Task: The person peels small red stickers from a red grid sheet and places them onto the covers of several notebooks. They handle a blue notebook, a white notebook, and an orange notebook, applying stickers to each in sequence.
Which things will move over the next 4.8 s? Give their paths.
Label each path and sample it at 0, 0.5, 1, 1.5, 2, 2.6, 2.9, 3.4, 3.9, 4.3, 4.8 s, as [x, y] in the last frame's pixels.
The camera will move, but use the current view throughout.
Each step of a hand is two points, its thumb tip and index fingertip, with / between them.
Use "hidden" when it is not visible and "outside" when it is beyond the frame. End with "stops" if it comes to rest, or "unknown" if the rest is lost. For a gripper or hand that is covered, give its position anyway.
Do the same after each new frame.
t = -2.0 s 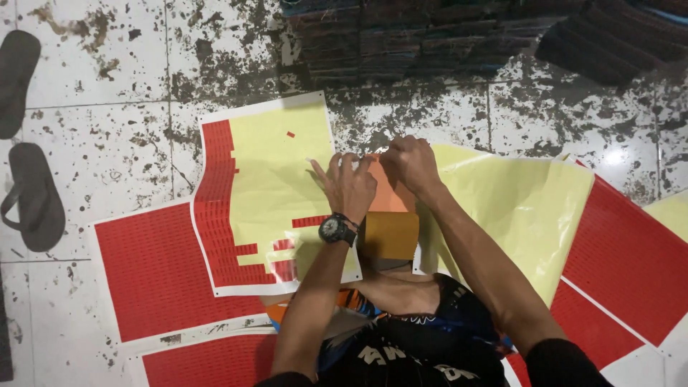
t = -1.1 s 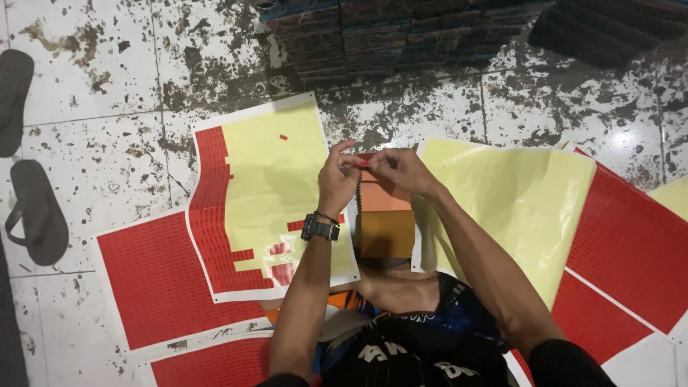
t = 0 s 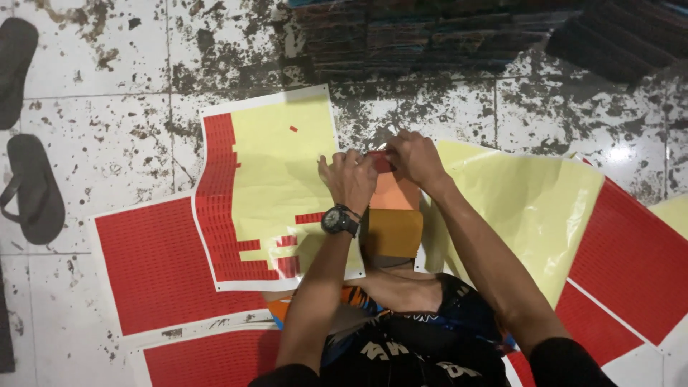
left hand: [368, 166]/[368, 166] [352, 160]/[358, 141] [366, 162]/[374, 145] [365, 161]/[368, 145] [371, 169]/[371, 163] [367, 169]/[374, 157] [352, 158]/[347, 134] [364, 158]/[368, 139] [374, 173]/[375, 166] [373, 172]/[373, 165] [364, 165]/[367, 154]
right hand: [392, 159]/[390, 148] [389, 166]/[391, 165] [383, 171]/[382, 165] [389, 162]/[384, 164] [382, 160]/[386, 164] [391, 160]/[392, 156] [388, 188]/[387, 181] [389, 174]/[384, 172] [385, 159]/[384, 165] [384, 159]/[392, 157] [388, 155]/[393, 155]

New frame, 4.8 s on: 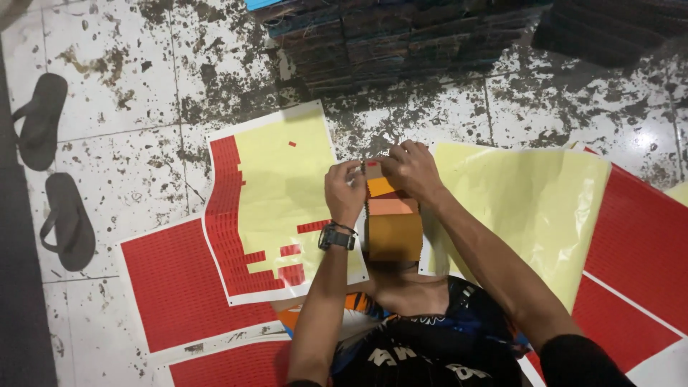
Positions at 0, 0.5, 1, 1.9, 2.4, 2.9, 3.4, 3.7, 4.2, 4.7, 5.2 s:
small red sticker: hidden [371, 186] [384, 172] [377, 166] [373, 163] hidden hidden hidden hidden hidden hidden
small red sticker: hidden hidden hidden hidden hidden [352, 197] [375, 188] [375, 184] hidden hidden hidden
left hand: [359, 175]/[361, 164] [369, 144]/[382, 138] [360, 171]/[359, 163] [372, 180]/[371, 175] [356, 175]/[355, 164] [352, 154]/[356, 147] [367, 142]/[383, 133] [363, 147]/[367, 140] [370, 183]/[365, 176] [370, 184]/[372, 175] [360, 176]/[361, 169]
right hand: [383, 164]/[388, 163] [380, 183]/[373, 176] [392, 177]/[389, 179] [386, 168]/[387, 155] [384, 164]/[384, 157] [389, 194]/[385, 189] [386, 188]/[383, 187] [384, 190]/[382, 191] [381, 170]/[379, 173] [379, 171]/[387, 171] [383, 170]/[386, 166]

